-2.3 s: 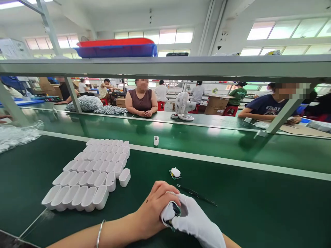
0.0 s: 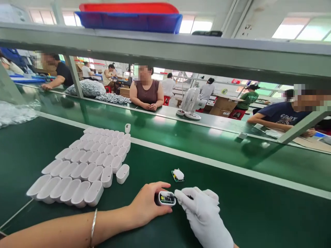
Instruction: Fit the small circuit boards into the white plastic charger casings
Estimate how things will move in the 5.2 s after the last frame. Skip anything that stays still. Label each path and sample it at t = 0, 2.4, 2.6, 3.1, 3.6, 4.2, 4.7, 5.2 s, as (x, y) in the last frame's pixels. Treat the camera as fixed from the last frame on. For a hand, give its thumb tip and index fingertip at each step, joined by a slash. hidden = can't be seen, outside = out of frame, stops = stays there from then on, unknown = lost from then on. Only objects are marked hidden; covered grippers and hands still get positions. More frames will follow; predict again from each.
white plastic charger casing: (166, 198) (165, 207) stops
small circuit board with white top: (167, 198) (165, 207) stops
black tweezers: hidden hidden (175, 202) (180, 200) (178, 201) (177, 199) (180, 197) (181, 198)
left hand: (171, 212)/(171, 188) (166, 213)/(169, 207) (166, 213)/(169, 206) (165, 212)/(168, 206) (164, 212)/(169, 207) (162, 211)/(169, 207) (163, 210)/(170, 206) (165, 217)/(172, 212)

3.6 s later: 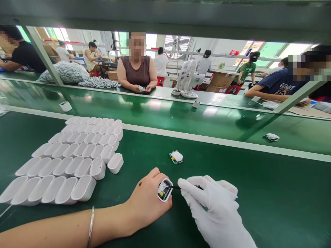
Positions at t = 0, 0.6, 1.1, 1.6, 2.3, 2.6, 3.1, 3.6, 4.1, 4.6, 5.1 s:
black tweezers: (179, 187) (177, 184) (180, 182) (180, 182) (182, 181) (181, 183) (183, 183) (185, 182) (184, 184) stops
left hand: (164, 195)/(169, 190) (162, 194)/(169, 190) (163, 193)/(170, 189) (166, 200)/(173, 195) (166, 202)/(172, 195) (166, 202)/(172, 194) (166, 202)/(168, 197) (166, 202)/(169, 196) (167, 203)/(169, 197) (167, 204)/(172, 193) (169, 209)/(169, 162)
right hand: (192, 184)/(179, 186) (190, 181)/(177, 184) (191, 180)/(180, 181) (193, 182)/(177, 183) (196, 182)/(179, 185) (198, 181)/(181, 184) (190, 183)/(172, 184) (194, 183)/(174, 183) (194, 183)/(173, 183) (189, 182)/(176, 185) (194, 181)/(181, 186)

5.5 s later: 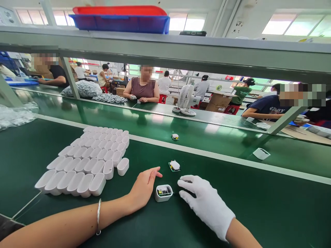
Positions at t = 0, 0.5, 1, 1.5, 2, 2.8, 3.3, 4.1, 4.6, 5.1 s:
white plastic charger casing: (163, 193) (170, 169) (171, 152) (173, 132) stops
black tweezers: (194, 186) (219, 190) stops
white plastic charger casing: (123, 166) (130, 167) (137, 167) (146, 158) (151, 165) (162, 178) (164, 185) (163, 187) (165, 188) (171, 197)
small circuit board with white top: (175, 136) (175, 136) (175, 136) (181, 149) (188, 162) (198, 162) (193, 165) (168, 174) (171, 177) (176, 185)
left hand: (155, 169)/(161, 168) (125, 167)/(130, 160) (141, 174)/(150, 161) (142, 172)/(152, 159) (148, 170)/(154, 159) (160, 183)/(165, 171) (162, 192)/(168, 177) (162, 194)/(170, 178) (162, 194)/(171, 179) (170, 205)/(177, 185)
right hand: (183, 189)/(176, 185) (176, 166)/(171, 167) (187, 136)/(187, 132) (155, 135)/(155, 133) (195, 170)/(192, 162) (203, 171)/(199, 161) (196, 172)/(194, 169) (181, 189)/(173, 184) (179, 193)/(169, 185) (173, 196)/(164, 188)

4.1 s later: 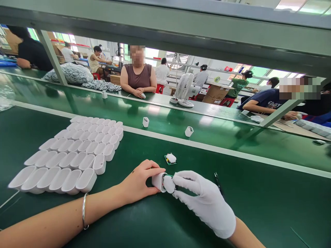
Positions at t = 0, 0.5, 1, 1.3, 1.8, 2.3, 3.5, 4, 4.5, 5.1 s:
black tweezers: (219, 186) (219, 186) (219, 186) (219, 186) (219, 186) (205, 168) hidden hidden hidden hidden
white plastic charger casing: (159, 181) (160, 182) (166, 193) (168, 193) (166, 185) (160, 177) stops
small circuit board with white top: (169, 184) (172, 185) (179, 197) (179, 197) (174, 189) (165, 178) (165, 178) (164, 178) (166, 179) (167, 181)
left hand: (157, 189)/(166, 172) (157, 188)/(167, 173) (166, 201)/(174, 181) (167, 201)/(177, 179) (162, 195)/(172, 171) (160, 186)/(162, 162) (160, 187)/(169, 178) (160, 187)/(168, 180) stops
right hand: (178, 185)/(170, 180) (175, 188)/(164, 180) (169, 195)/(160, 184) (169, 195)/(166, 192) (178, 174)/(176, 183) (203, 170)/(203, 173) (191, 178)/(172, 172) (186, 176)/(170, 172) (185, 173)/(170, 172) (181, 174)/(168, 172)

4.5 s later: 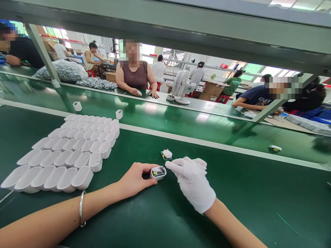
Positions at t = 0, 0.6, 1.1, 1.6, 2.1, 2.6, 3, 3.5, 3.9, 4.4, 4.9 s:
black tweezers: hidden hidden hidden hidden hidden hidden (183, 164) (200, 173) stops
white plastic charger casing: (158, 173) (160, 176) (159, 178) (160, 178) (162, 179) (163, 179) (158, 180) (157, 179) (172, 173) (176, 168) (185, 129)
white plastic charger casing: (104, 149) (104, 149) (104, 149) (104, 149) (104, 149) (104, 149) (104, 149) (104, 149) (104, 149) (104, 149) (119, 155)
left hand: (156, 182)/(163, 177) (156, 182)/(164, 177) (157, 183)/(165, 176) (157, 183)/(164, 178) (158, 182)/(166, 172) (157, 183)/(166, 173) (156, 182)/(165, 172) (157, 181)/(164, 165) (158, 175)/(164, 164) (147, 170)/(158, 170) (107, 152)/(111, 148)
right hand: (180, 167)/(165, 167) (176, 168)/(164, 167) (174, 167)/(161, 168) (174, 167)/(162, 168) (174, 168)/(161, 168) (177, 171)/(161, 170) (190, 163)/(180, 163) (161, 178)/(152, 171) (170, 160)/(166, 163) (175, 158)/(171, 159) (184, 128)/(184, 125)

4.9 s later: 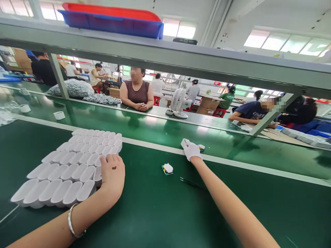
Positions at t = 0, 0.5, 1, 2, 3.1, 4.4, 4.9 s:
white plastic charger casing: (185, 143) (114, 130) stops
small circuit board with white top: (168, 169) (164, 182) (167, 185) (164, 193) (164, 197) (153, 189) (154, 184)
white plastic charger casing: (123, 169) (136, 174) (149, 180) (154, 193) (159, 198) (154, 191) (154, 186)
small circuit board with white top: (201, 147) (201, 147) (201, 147) (201, 147) (201, 147) (159, 143) (189, 172)
left hand: (112, 166)/(115, 161) (131, 171)/(137, 168) (153, 189)/(154, 173) (153, 202)/(162, 177) (155, 203)/(168, 182) (153, 201)/(161, 180) (157, 195)/(160, 176)
right hand: (183, 142)/(183, 139) (166, 184)/(163, 174) (169, 187)/(172, 180) (171, 199)/(168, 189) (166, 196)/(163, 176) (160, 145)/(159, 146) (196, 187)/(196, 189)

